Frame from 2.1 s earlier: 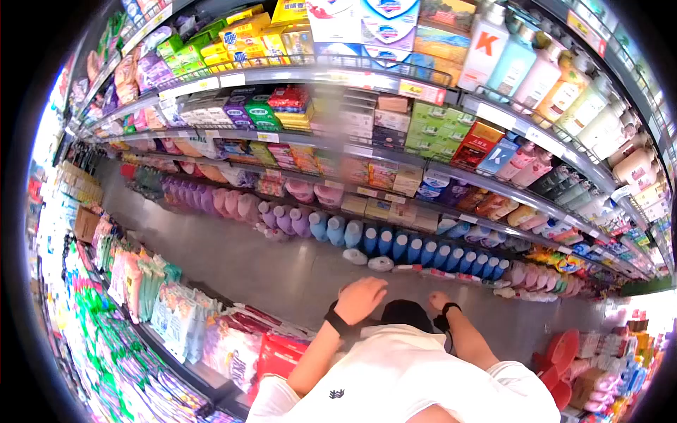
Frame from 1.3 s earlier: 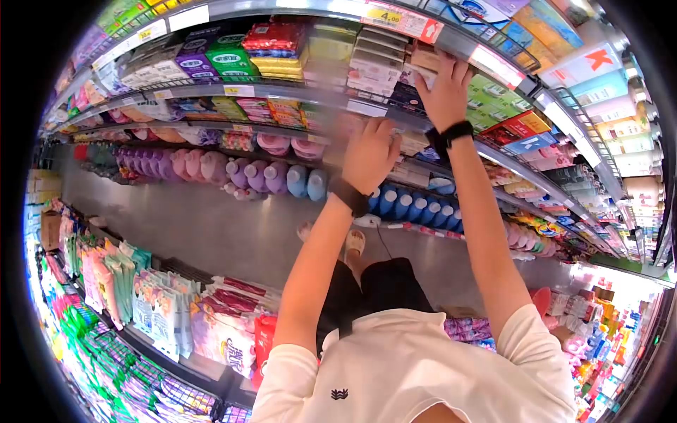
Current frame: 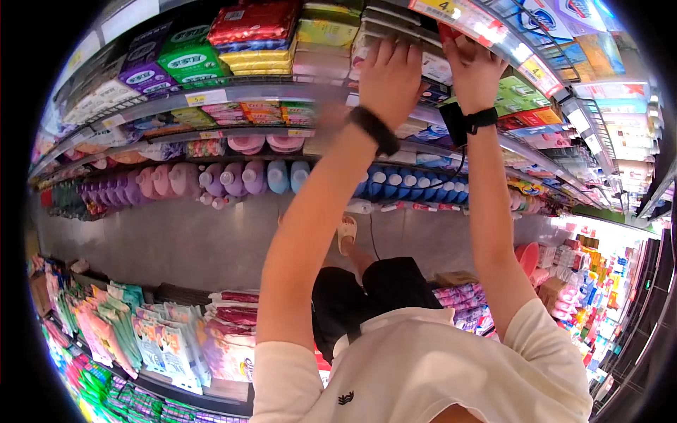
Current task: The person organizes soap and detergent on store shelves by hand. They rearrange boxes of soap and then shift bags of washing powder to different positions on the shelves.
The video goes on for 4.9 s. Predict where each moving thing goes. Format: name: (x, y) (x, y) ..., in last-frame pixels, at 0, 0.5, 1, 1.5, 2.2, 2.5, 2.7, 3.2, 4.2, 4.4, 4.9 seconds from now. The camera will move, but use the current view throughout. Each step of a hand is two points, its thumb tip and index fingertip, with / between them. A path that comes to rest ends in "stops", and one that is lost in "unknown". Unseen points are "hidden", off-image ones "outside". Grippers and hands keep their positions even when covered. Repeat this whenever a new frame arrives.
red and tan soap box: (457, 41) (478, 58) (481, 60) (477, 59) (462, 48) (409, 44) (390, 70) (443, 55) hidden hidden hidden
left hand: (423, 80)/(419, 46) (428, 56)/(436, 22) (432, 58)/(440, 22) (428, 79)/(443, 40) (436, 41)/(419, 4) (429, 41)/(413, 23) (391, 81)/(372, 38) (430, 87)/(419, 29) (414, 82)/(433, 56) (416, 82)/(436, 57) (382, 67)/(362, 26)
right hand: (440, 46)/(461, 35) (462, 49)/(472, 45) (463, 49)/(473, 46) (458, 50)/(471, 46) (441, 43)/(453, 33) (397, 71)/(422, 33) (406, 98)/(428, 53) (467, 72)/(472, 41) (439, 23)/(443, 10) (423, 33)/(425, 18) (409, 65)/(420, 29)

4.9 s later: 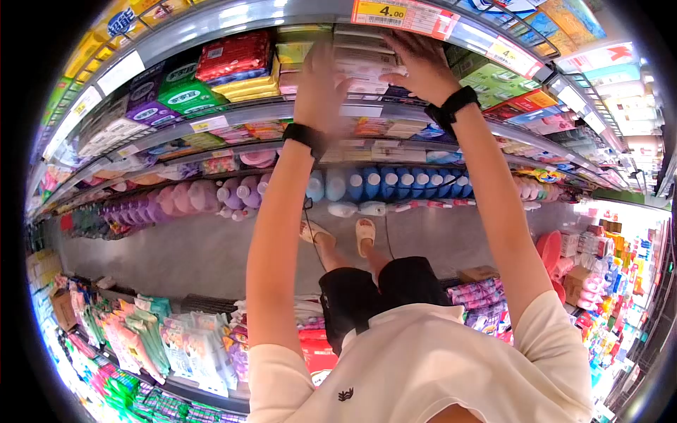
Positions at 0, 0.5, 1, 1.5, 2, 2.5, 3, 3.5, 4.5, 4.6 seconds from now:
left hand: (355, 78)/(328, 43) (352, 90)/(340, 67) (360, 80)/(335, 58) (358, 83)/(327, 54) (361, 83)/(328, 54) (359, 79)/(328, 59) (357, 77)/(324, 53) (349, 82)/(326, 59) (318, 104)/(298, 84) (315, 107)/(304, 84)
right hand: (384, 71)/(386, 34) (387, 74)/(369, 40) (389, 74)/(371, 42) (358, 83)/(342, 27) (359, 65)/(352, 30) (358, 14)/(353, 4) (357, 23)/(350, 21) (350, 67)/(337, 25) (357, 73)/(352, 29) (319, 58)/(315, 12)

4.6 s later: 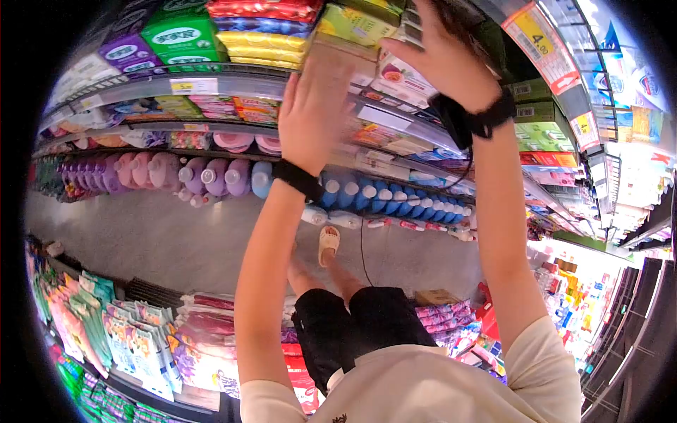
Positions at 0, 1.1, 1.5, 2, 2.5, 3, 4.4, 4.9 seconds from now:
right hand: (393, 41)/outside (378, 217)/(385, 146) (399, 290)/(397, 261) (349, 186)/(349, 171) (311, 129)/(306, 102) (311, 126)/(303, 113) (311, 111)/(305, 93) (282, 116)/(292, 84)

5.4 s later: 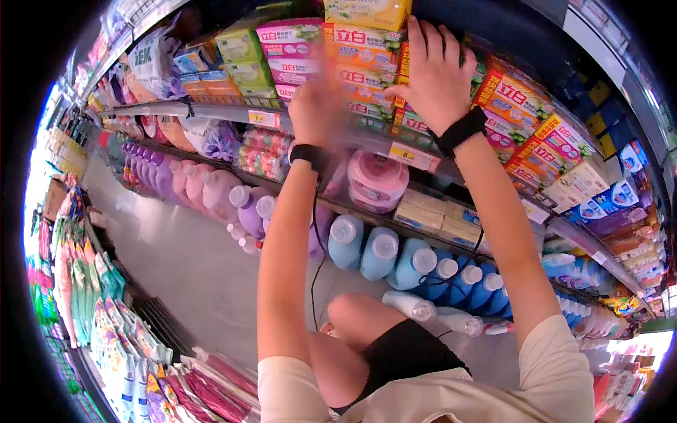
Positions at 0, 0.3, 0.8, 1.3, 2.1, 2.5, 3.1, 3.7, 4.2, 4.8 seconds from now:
left hand: (342, 93)/(323, 89) (341, 92)/(325, 87) (342, 91)/(326, 87) (341, 102)/(325, 95) (477, 171)/(482, 161) (486, 160)/(504, 133) (519, 203)/(529, 194) (519, 193)/(530, 176) (549, 169)/(565, 141) (545, 142)/(574, 107)
right hand: (389, 85)/(413, 21) (392, 82)/(408, 26) (393, 80)/(405, 27) (392, 79)/(408, 28) (582, 287)/(573, 289) (593, 245)/(592, 238) (567, 154)/(570, 104) (566, 156)/(566, 107) (598, 162)/(599, 113) (590, 174)/(595, 140)

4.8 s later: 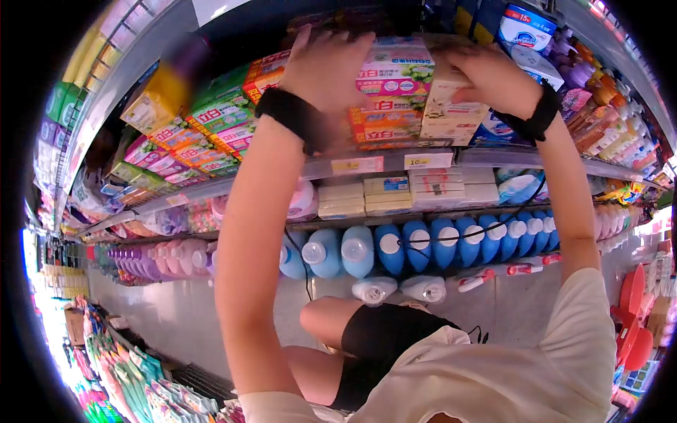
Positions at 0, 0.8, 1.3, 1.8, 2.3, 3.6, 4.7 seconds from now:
left hand: (359, 96)/(371, 31) (367, 93)/(373, 37) (389, 85)/(376, 63) (395, 77)/(366, 37) (395, 81)/(379, 57) (297, 97)/(302, 40) (187, 271)/(173, 255)
right hand: (458, 88)/(434, 45) (410, 164)/(404, 134) (392, 158)/(389, 128) (389, 152)/(390, 117) (388, 154)/(390, 119) (338, 162)/(327, 130) (185, 267)/(176, 250)

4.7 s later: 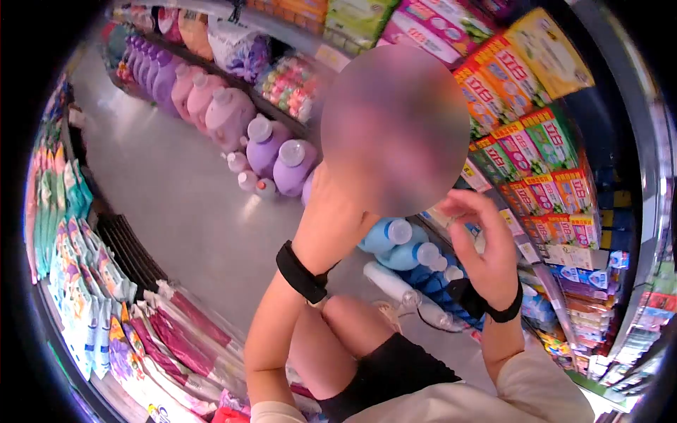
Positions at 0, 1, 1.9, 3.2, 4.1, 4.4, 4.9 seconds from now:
left hand: (379, 198)/(384, 163) (397, 86)/(423, 60) (398, 93)/(425, 69) (429, 112)/(463, 100) (459, 122)/(497, 105) (459, 117)/(500, 103) (465, 121)/(504, 105)
right hand: (452, 230)/(452, 195) (431, 4)/outside outside (493, 120)/(548, 95) (573, 92)/(613, 97) (558, 82)/(590, 74) (563, 78)/(587, 71)

